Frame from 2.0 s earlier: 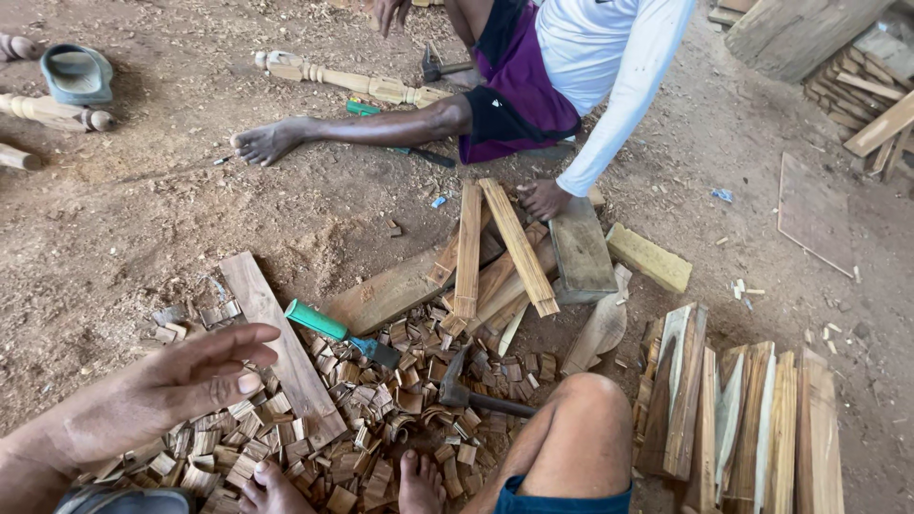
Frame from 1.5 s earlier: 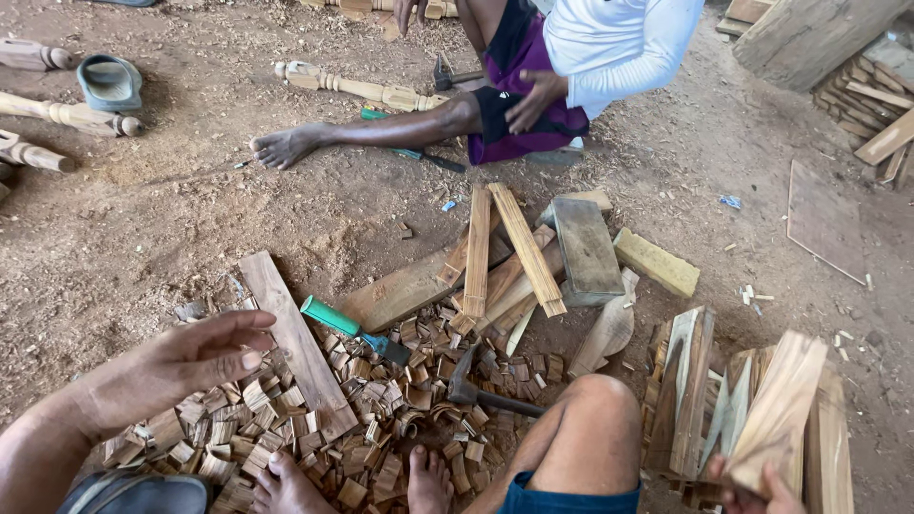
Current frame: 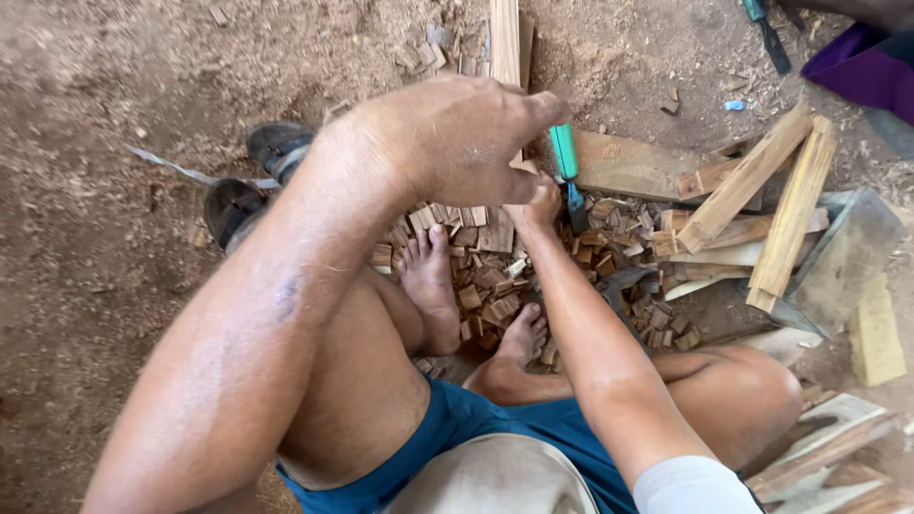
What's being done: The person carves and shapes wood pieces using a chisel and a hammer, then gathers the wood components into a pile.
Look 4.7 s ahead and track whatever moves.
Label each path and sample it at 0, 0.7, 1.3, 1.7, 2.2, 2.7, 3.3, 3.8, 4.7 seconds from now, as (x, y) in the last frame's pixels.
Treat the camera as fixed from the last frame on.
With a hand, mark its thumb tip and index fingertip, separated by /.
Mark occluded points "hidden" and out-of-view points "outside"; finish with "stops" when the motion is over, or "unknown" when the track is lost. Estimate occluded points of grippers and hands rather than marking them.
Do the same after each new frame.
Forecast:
light brown wood piece: (504, 64) (500, 41) (495, 53) (504, 58) (508, 65) (510, 69) (513, 68) (538, 110) (538, 110)
green-handled chisel: (567, 166) (567, 166) (567, 166) (567, 166) (567, 166) (567, 166) (567, 166) (567, 166) (542, 161)
left hand: (523, 189)/(543, 111) (525, 184)/(535, 111) (529, 189)/(546, 111) (526, 182)/(543, 117) (522, 187)/(554, 108) (528, 198)/(552, 122) (534, 202)/(558, 118) (537, 199)/(560, 114) (552, 199)/(585, 118)
right hand: (499, 187)/(514, 180) (495, 174)/(516, 174) (476, 204)/(510, 205) (455, 215)/(453, 195) (458, 263)/(462, 260) (501, 208)/(513, 199) (509, 189)/(521, 193) (525, 232)/(535, 222) (554, 203)/(567, 188)

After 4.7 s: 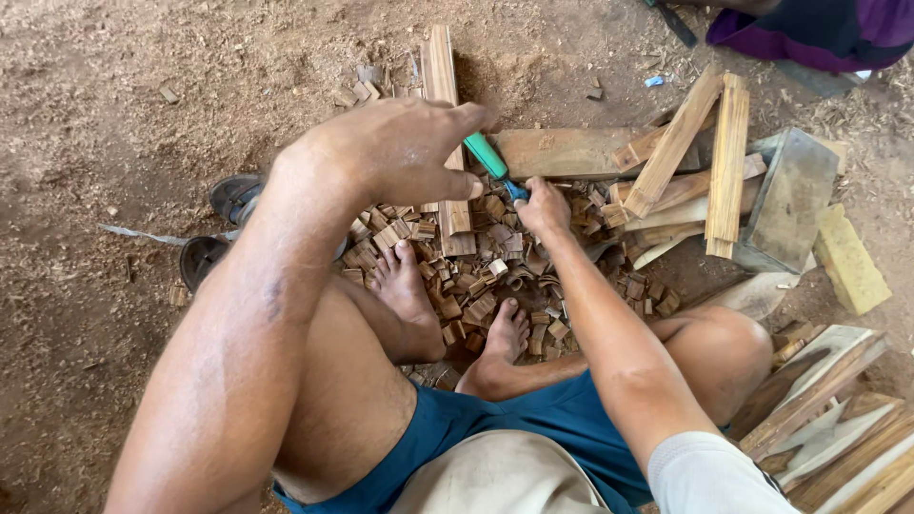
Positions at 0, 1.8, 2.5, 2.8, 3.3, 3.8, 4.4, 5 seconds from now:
green-handled chisel: (494, 166) (715, 302) (594, 221) (560, 211) (545, 210) (537, 205) (532, 208) (530, 214)
dark steel hammer: (600, 254) (600, 254) (569, 288) (566, 283) (565, 282) (566, 280) (741, 194) (775, 210)
left hand: (466, 190)/(482, 114) (639, 136)/(624, 96) (545, 230)/(558, 204) (532, 235)/(552, 212) (521, 241)/(546, 215) (515, 238)/(535, 216) (514, 242)/(526, 226) (510, 245)/(525, 226)
right hand: (516, 202)/(526, 186) (579, 283)/(582, 279) (578, 313)/(578, 297) (564, 311)/(579, 289) (559, 308)/(579, 296) (559, 309)/(575, 296) (663, 221)/(688, 204) (684, 187)/(687, 186)

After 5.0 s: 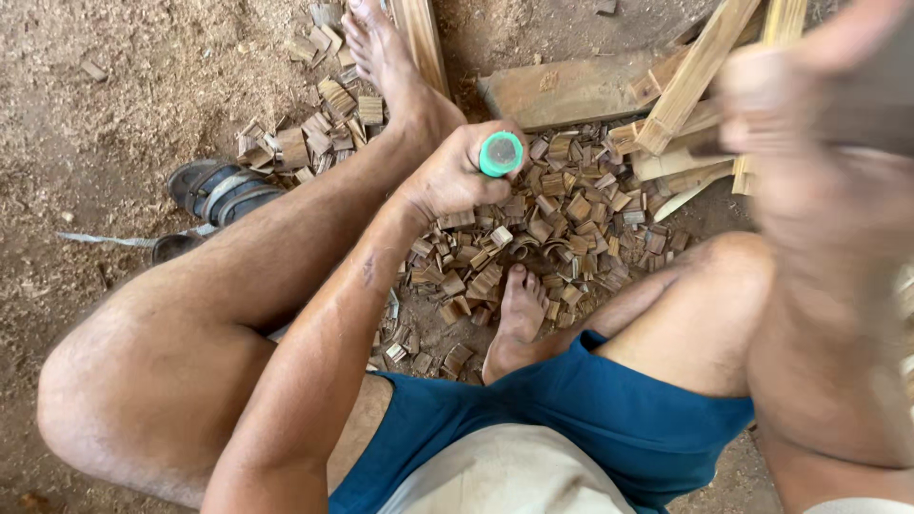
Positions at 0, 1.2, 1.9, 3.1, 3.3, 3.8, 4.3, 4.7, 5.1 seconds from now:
green-handled chisel: (500, 154) (500, 148) (492, 155) (484, 163) (479, 167) (472, 169) (530, 246) (476, 127) (509, 161)
dark steel hammer: (864, 100) (908, 57) (894, 26) (867, 117) (545, 130) (525, 159) (661, 179) (721, 131) (710, 129)
left hand: (503, 191)/(517, 166) (505, 187)/(513, 163) (500, 191)/(506, 169) (498, 200)/(499, 176) (494, 198)/(513, 162) (518, 192)/(523, 172) (536, 182)/(538, 159) (497, 171)/(500, 143) (507, 199)/(535, 158)
right hand: (718, 85)/(723, 83) (717, 85)/(739, 74) (717, 41)/(704, 48) (574, 148)/(571, 122) (546, 173)/(558, 151) (548, 192)/(559, 171) (570, 165)/(582, 183) (622, 123)/(625, 137) (615, 125)/(623, 132)

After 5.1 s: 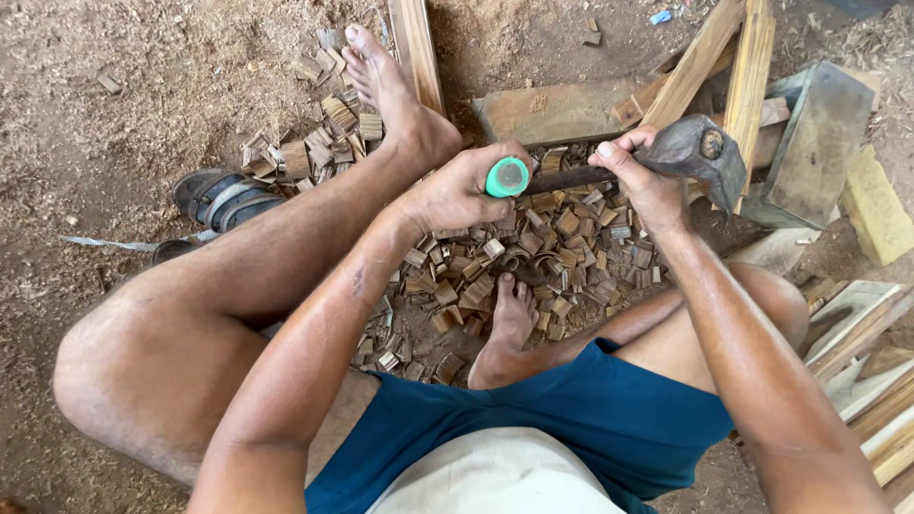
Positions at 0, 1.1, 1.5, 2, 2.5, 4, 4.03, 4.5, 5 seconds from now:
green-handled chisel: (506, 177) (505, 177) (490, 182) (498, 187) (497, 180) (473, 187) (473, 180) (489, 173) (507, 166)
dark steel hammer: (693, 154) (679, 165) (599, 167) (825, 151) (880, 86) (527, 159) (536, 154) (514, 165) (663, 180)
left hand: (503, 214)/(530, 176) (503, 212)/(524, 180) (500, 217)/(523, 183) (510, 223)/(518, 194) (499, 220)/(515, 191) (488, 214)/(514, 170) (486, 213)/(511, 169) (492, 211)/(513, 163) (515, 206)/(526, 180)
right hand: (606, 148)/(613, 154) (574, 169)/(588, 171) (572, 179)/(571, 153) (659, 131)/(664, 127) (751, 76)/(741, 99) (544, 187)/(547, 174) (546, 189)/(549, 173) (542, 177)/(544, 171) (561, 163)/(578, 170)

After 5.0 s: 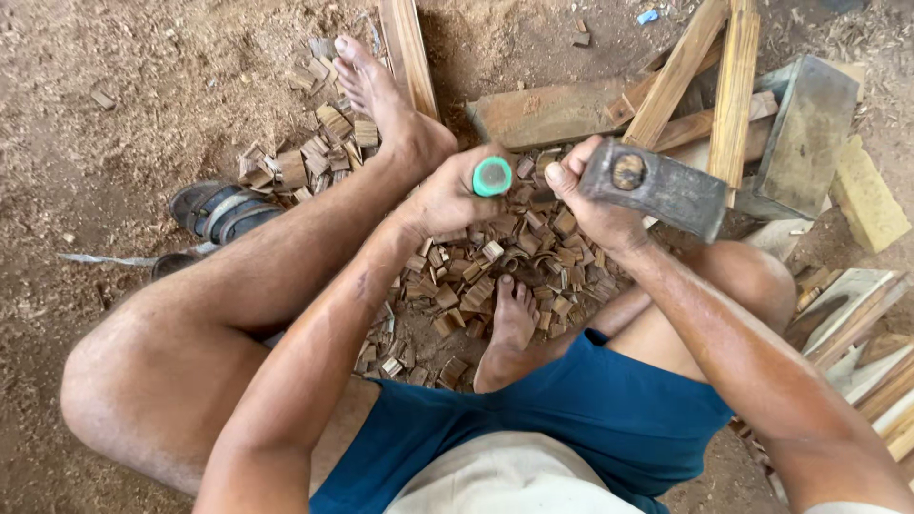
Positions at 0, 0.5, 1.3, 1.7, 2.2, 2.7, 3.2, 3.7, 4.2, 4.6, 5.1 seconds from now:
green-handled chisel: (491, 177) (505, 185) (504, 189) (494, 179) (494, 181) (490, 189) (486, 186) (476, 187) (468, 189) hidden hidden
dark steel hammer: (646, 183) (676, 138) (668, 143) (659, 147) (644, 156) (616, 146) (627, 160) (584, 161) (555, 160) (516, 180) (533, 197)
left hand: (502, 215)/(511, 190) (506, 224)/(529, 184) (508, 228)/(528, 188) (496, 219)/(523, 178) (500, 221)/(519, 181) (499, 225)/(514, 194) (497, 225)/(514, 187) (484, 224)/(513, 174) (480, 221)/(506, 172) (478, 225)/(498, 187) (477, 222)/(491, 183)
right hand: (545, 171)/(562, 177) (586, 139)/(599, 143) (577, 146)/(592, 148) (565, 158)/(577, 157) (555, 170)/(566, 162) (556, 180)/(563, 151) (567, 183)/(574, 157) (547, 192)/(547, 167) (537, 187)/(539, 162) (541, 190)/(548, 174) (542, 201)/(543, 193)

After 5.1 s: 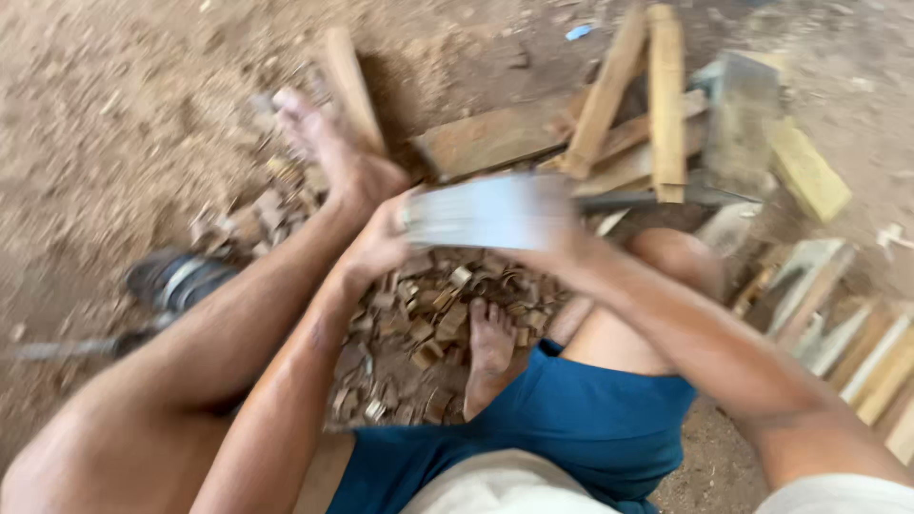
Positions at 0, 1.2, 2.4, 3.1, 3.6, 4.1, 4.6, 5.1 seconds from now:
green-handled chisel: hidden (408, 238) (413, 240) (411, 230) (409, 229) (434, 225) (446, 216) (450, 212)
dark steel hammer: (478, 214) (578, 205) (582, 202) (574, 208) (584, 204) (604, 174) (598, 167) (599, 163)
left hand: (431, 244)/(439, 204) (427, 264)/(431, 240) (431, 271)/(437, 246) (436, 260)/(440, 236) (423, 221)/(426, 196) (456, 252)/(454, 230) (459, 244)/(466, 211) (456, 244)/(470, 209)
right hand: (488, 216)/(487, 209) (509, 211)/(520, 211) (511, 211)/(521, 209) (506, 221)/(515, 222) (508, 215)/(518, 212) (513, 190)/(519, 189) (516, 188)/(524, 185) (517, 184)/(524, 180)

